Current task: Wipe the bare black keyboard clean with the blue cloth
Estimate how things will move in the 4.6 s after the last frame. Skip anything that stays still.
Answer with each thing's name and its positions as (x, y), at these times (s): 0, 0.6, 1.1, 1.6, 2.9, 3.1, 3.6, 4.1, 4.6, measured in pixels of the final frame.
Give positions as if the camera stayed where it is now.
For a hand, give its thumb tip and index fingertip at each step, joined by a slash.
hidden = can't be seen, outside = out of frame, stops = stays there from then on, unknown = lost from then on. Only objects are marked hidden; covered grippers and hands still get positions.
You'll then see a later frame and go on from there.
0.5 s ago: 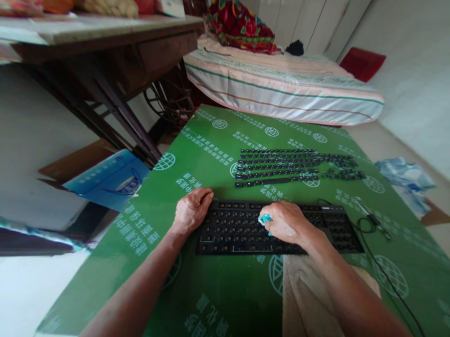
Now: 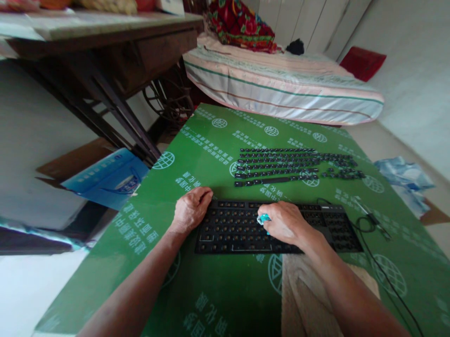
blue-teal cleaning cloth: (264, 219) (271, 218) (275, 218) (278, 216) (292, 218) (301, 215) (309, 214) (306, 217) (298, 216)
right hand: (270, 223)/(263, 224) (278, 221)/(273, 224) (281, 220)/(278, 224) (284, 217)/(279, 221) (296, 220)/(292, 225) (305, 216)/(300, 219) (313, 216)/(308, 218) (313, 218)/(307, 221) (303, 218)/(296, 219)

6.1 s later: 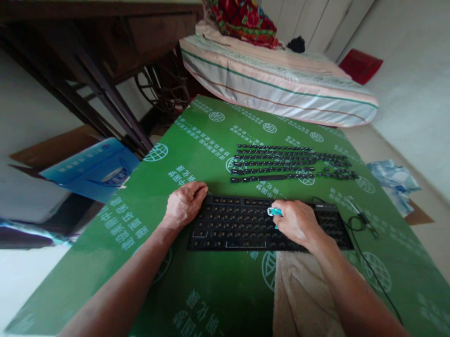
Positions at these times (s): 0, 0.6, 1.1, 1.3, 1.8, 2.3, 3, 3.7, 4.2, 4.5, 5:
blue-teal cleaning cloth: (275, 213) (268, 213) (260, 213) (255, 213) (222, 213) (197, 211) (269, 222) (284, 232) (271, 228) (263, 229) (261, 233)
left hand: (207, 188)/(207, 190) (206, 189)/(208, 190) (207, 189)/(208, 190) (207, 190)/(208, 190) (204, 189)/(208, 190) (203, 188)/(205, 188) (212, 191)/(207, 188) (215, 194)/(208, 188) stops
right hand: (279, 216)/(275, 218) (272, 216)/(268, 218) (264, 217)/(263, 218) (259, 216)/(257, 218) (228, 214)/(227, 216) (200, 214)/(201, 212) (273, 225)/(265, 219) (288, 236)/(278, 231) (272, 231)/(264, 226) (264, 231)/(261, 232) (265, 236)/(263, 242)

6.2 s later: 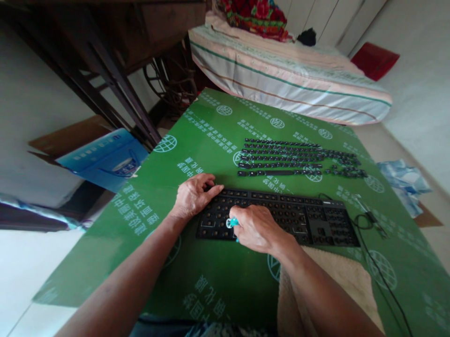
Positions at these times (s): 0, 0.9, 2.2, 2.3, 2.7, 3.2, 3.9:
blue-teal cleaning cloth: (232, 223) (225, 223) (258, 214) (255, 211) (253, 214) (248, 216) (219, 214)
right hand: (238, 225)/(235, 225) (232, 224)/(227, 223) (261, 216)/(256, 212) (259, 215)/(255, 211) (256, 218)/(255, 215) (254, 218)/(251, 220) (227, 215)/(223, 214)

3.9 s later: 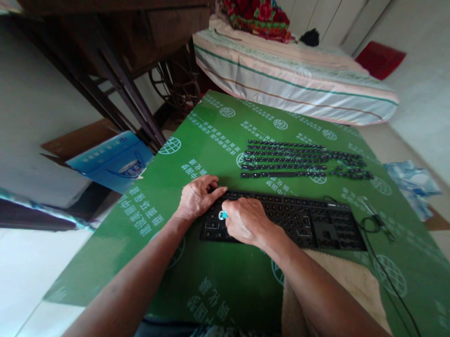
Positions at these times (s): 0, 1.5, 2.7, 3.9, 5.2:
blue-teal cleaning cloth: (223, 215) (243, 214) (255, 215) (263, 219) (262, 221)
right hand: (230, 216)/(226, 216) (252, 216)/(249, 217) (261, 219)/(257, 219) (268, 221)/(264, 222) (266, 223)/(264, 224)

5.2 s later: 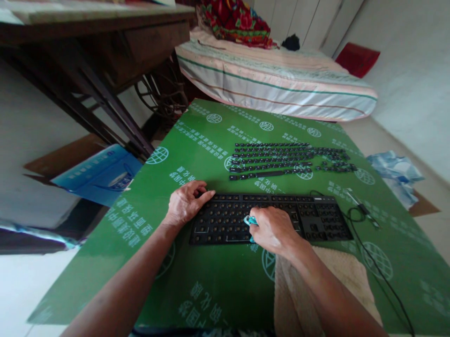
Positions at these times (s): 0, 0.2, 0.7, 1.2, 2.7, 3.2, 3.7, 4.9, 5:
blue-teal cleaning cloth: (251, 222) (241, 214) (236, 213) (230, 217) (223, 220) (225, 221) (214, 229) (221, 226) (226, 218)
right hand: (255, 224)/(253, 225) (245, 217)/(243, 216) (240, 217)/(238, 216) (235, 219)/(234, 218) (228, 225)/(226, 221) (228, 225)/(228, 224) (221, 231)/(219, 229) (225, 229)/(225, 228) (230, 221)/(228, 220)

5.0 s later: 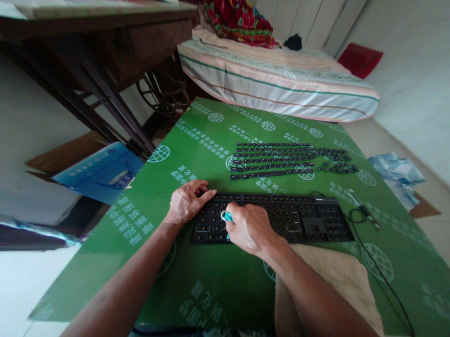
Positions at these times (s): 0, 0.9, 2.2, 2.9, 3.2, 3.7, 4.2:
blue-teal cleaning cloth: (227, 217) (222, 225) (249, 230) (279, 229) (279, 230) (264, 232) (246, 230)
right hand: (231, 221)/(229, 219) (227, 228)/(227, 226) (252, 230)/(249, 233) (279, 228)/(276, 224) (278, 228)/(275, 225) (266, 230)/(257, 224) (248, 227)/(243, 226)

